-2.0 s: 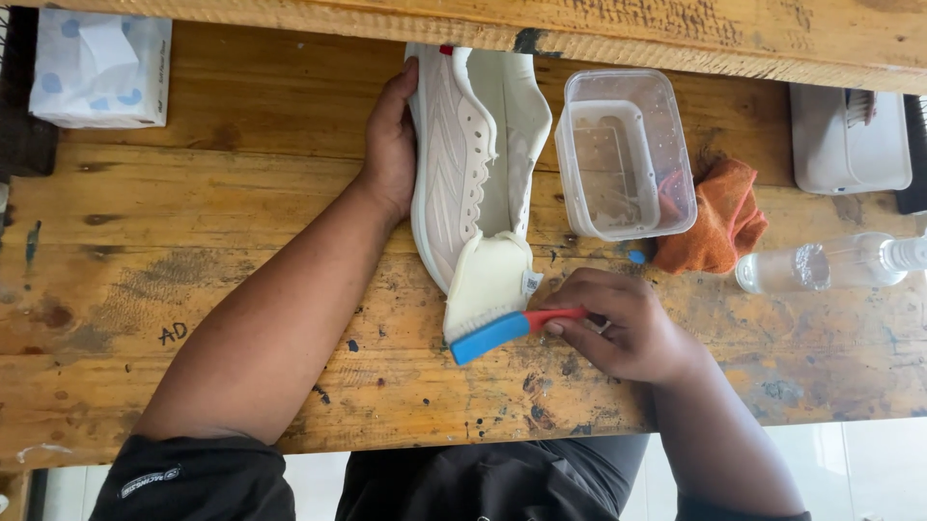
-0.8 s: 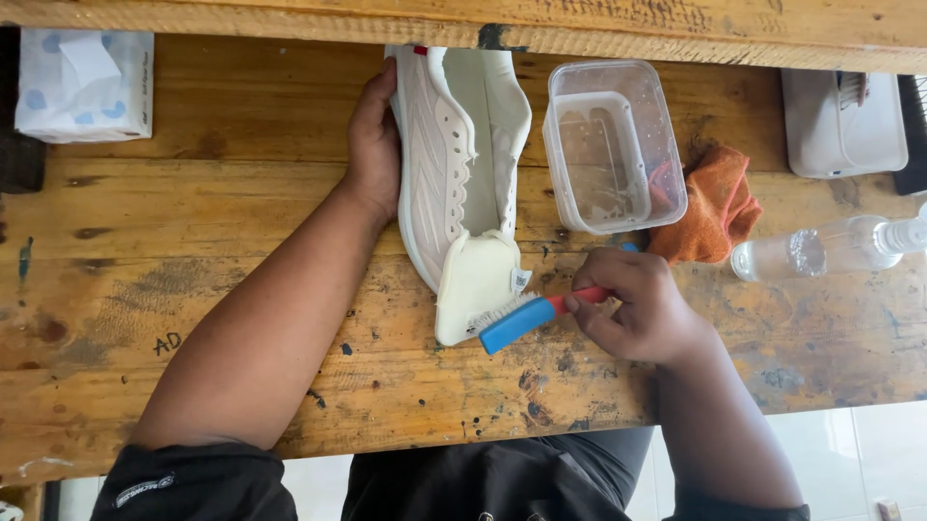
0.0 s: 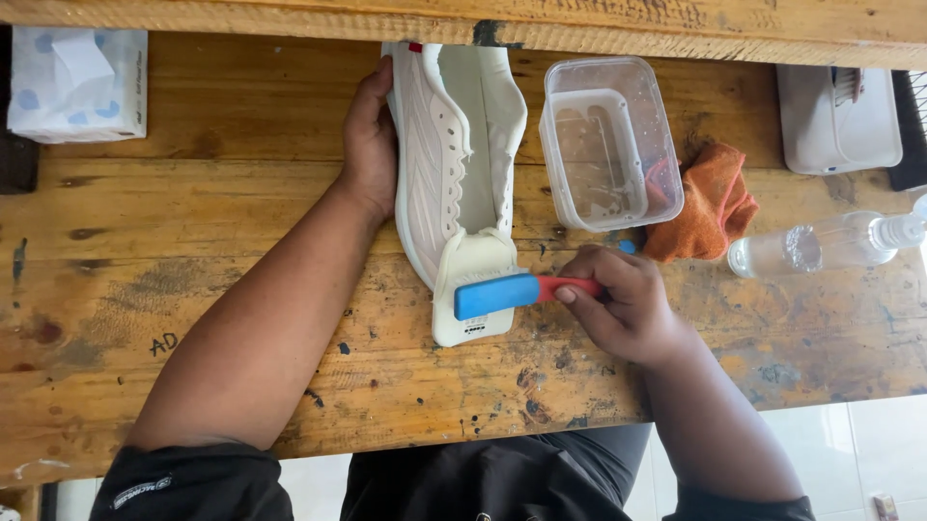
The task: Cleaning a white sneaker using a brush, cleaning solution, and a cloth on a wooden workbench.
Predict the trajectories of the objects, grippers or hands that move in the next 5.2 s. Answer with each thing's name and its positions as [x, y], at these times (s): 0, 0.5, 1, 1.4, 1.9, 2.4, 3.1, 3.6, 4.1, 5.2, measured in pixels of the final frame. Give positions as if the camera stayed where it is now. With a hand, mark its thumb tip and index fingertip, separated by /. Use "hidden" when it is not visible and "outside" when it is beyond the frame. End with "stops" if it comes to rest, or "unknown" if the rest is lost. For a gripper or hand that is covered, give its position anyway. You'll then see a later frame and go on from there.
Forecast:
blue and red brush: [539, 289] [591, 269] [644, 198] [639, 208] [634, 201] [646, 191] [658, 201] [522, 299] [528, 288] [482, 334]
right hand: [557, 289]/[563, 286] [613, 272]/[612, 271] [686, 200]/[691, 198] [660, 201]/[673, 210] [653, 202]/[686, 207] [677, 204]/[677, 189] [707, 223]/[683, 200] [542, 310]/[541, 285] [522, 317]/[536, 283] [484, 347]/[519, 327]

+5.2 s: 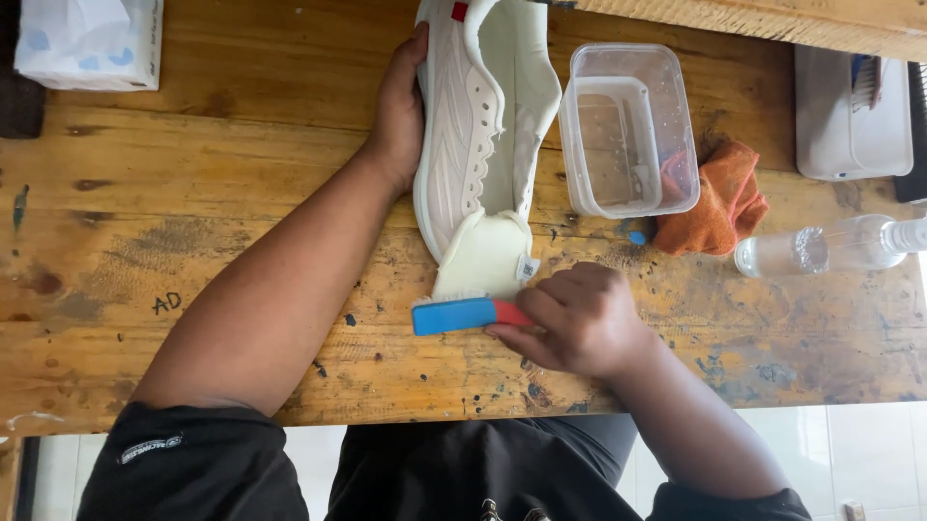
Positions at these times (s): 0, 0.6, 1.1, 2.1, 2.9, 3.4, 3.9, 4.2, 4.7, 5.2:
white sneaker with red tab: [477, 145] [475, 144] [477, 144] [480, 149] [484, 158] [489, 166] [479, 178] [473, 187] [476, 190] [486, 193]
blue and red brush: [495, 311] [507, 296] [551, 252] [546, 252] [502, 321] [653, 228] [676, 170] [673, 178] [699, 165] [578, 197]
left hand: [424, 29]/[475, 34] [424, 30]/[471, 41] [428, 33]/[477, 47] [432, 32]/[477, 51] [443, 28]/[464, 34] [457, 16]/[469, 20] [462, 44]/[483, 44] [483, 62]/[506, 72] [487, 60]/[507, 74] [504, 69]/[525, 79]
right hand: [496, 324]/[532, 307] [507, 306]/[542, 291] [531, 281]/[573, 277] [538, 285]/[566, 280] [501, 328]/[533, 313] [636, 255]/[658, 239] [677, 182]/[696, 168] [672, 181]/[686, 174] [705, 175]/[714, 166] [589, 212]/[582, 194]

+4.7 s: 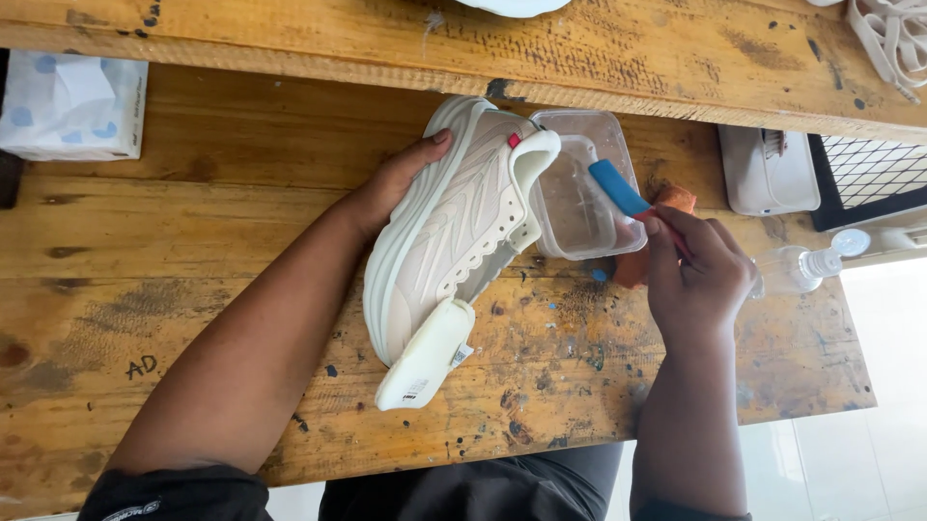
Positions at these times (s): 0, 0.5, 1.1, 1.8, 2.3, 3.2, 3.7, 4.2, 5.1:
white sneaker with red tab: [448, 240] [457, 243] [456, 242] [459, 241] [454, 248] [457, 257] stops
blue and red brush: [642, 213] [540, 246] [516, 275] [534, 258] [543, 239] [555, 232] [515, 271] [524, 267] [552, 239]
clear plastic tub: [585, 184] [585, 184] [585, 184] [585, 184] [585, 184] [592, 164] stops
left hand: [452, 129]/[471, 138] [468, 137]/[487, 142] [467, 138]/[487, 139] [469, 139]/[490, 144] [470, 147]/[496, 156] [479, 165]/[500, 167] [479, 166]/[500, 167] [477, 166]/[502, 162] [480, 164]/[500, 154]
right hand: [648, 221]/[654, 213] [550, 259]/[543, 243] [530, 269]/[543, 254] [560, 242]/[559, 243] [561, 226]/[584, 194] [564, 228]/[587, 192] [538, 252]/[561, 210] [544, 249]/[570, 206] [546, 244]/[574, 201]

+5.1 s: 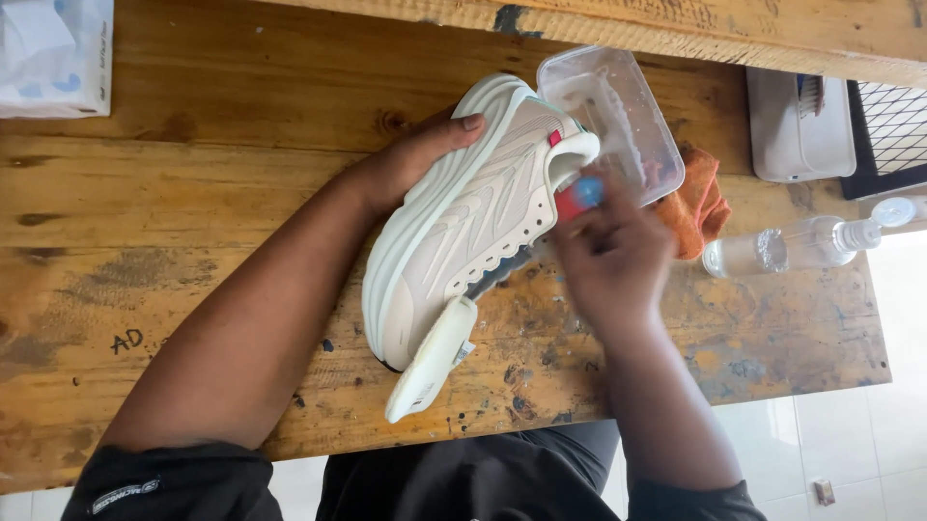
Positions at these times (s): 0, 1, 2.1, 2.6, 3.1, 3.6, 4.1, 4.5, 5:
blue and red brush: [565, 207] [505, 264] [566, 206] [562, 204] [560, 215] [565, 207] [501, 267] [562, 210] [501, 266]
right hand: [558, 212]/[592, 164] [530, 232]/[553, 181] [578, 202]/[604, 166] [560, 218]/[584, 175] [559, 217]/[581, 176] [581, 202]/[612, 156] [536, 240]/[559, 184] [569, 209]/[593, 167] [531, 241]/[559, 190]

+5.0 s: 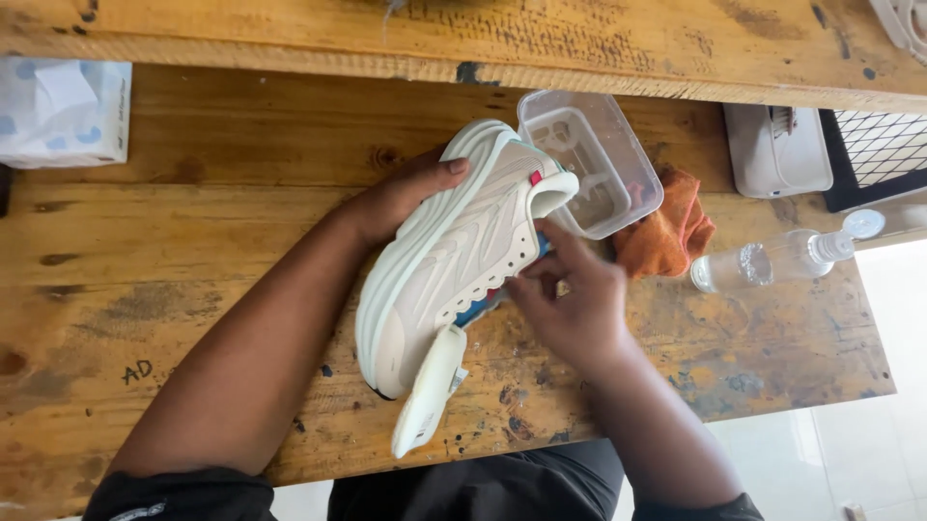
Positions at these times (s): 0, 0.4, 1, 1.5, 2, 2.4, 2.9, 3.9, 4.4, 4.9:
blue and red brush: [494, 292] [552, 234] [545, 242] [519, 274] [553, 240] [549, 242] [548, 239] [551, 241] [604, 239] [664, 205]
left hand: [473, 166]/[489, 145] [473, 168]/[489, 146] [475, 167]/[490, 145] [480, 166]/[492, 140] [475, 170]/[489, 141] [473, 168]/[488, 140] [476, 171]/[489, 142] [475, 164]/[484, 143] [462, 162]/[478, 159] [449, 164]/[480, 165]
right hand: [522, 267]/[545, 218] [559, 244]/[570, 200] [540, 254]/[557, 211] [539, 261]/[553, 214] [575, 239]/[588, 196] [544, 254]/[564, 206] [557, 246]/[573, 200] [560, 239]/[581, 199] [658, 231]/[697, 213] [713, 213]/[739, 235]

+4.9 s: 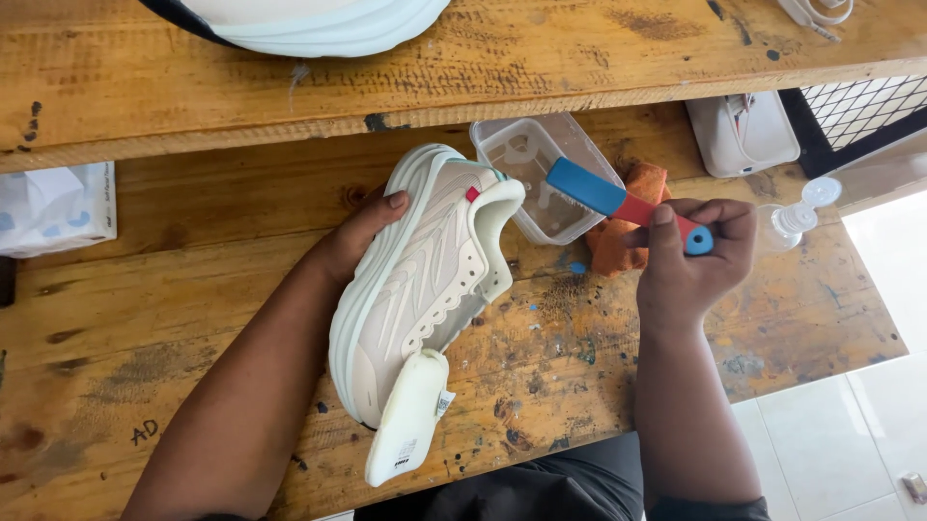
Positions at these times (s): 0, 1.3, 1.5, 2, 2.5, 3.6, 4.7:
blue and red brush: [621, 203] [583, 208] [583, 206] [595, 197] [590, 261] [545, 256] [549, 259]
left hand: [408, 194]/[444, 188] [392, 196]/[425, 204] [393, 194]/[427, 203] [398, 193]/[434, 203] [411, 199]/[440, 193] [438, 212]/[453, 180] [438, 214]/[457, 188]
right hand: [668, 204]/[698, 222] [586, 207]/[592, 199] [586, 207]/[590, 202] [608, 203]/[603, 194] [618, 265]/[614, 263] [549, 280]/[542, 272] [549, 293]/[536, 281]

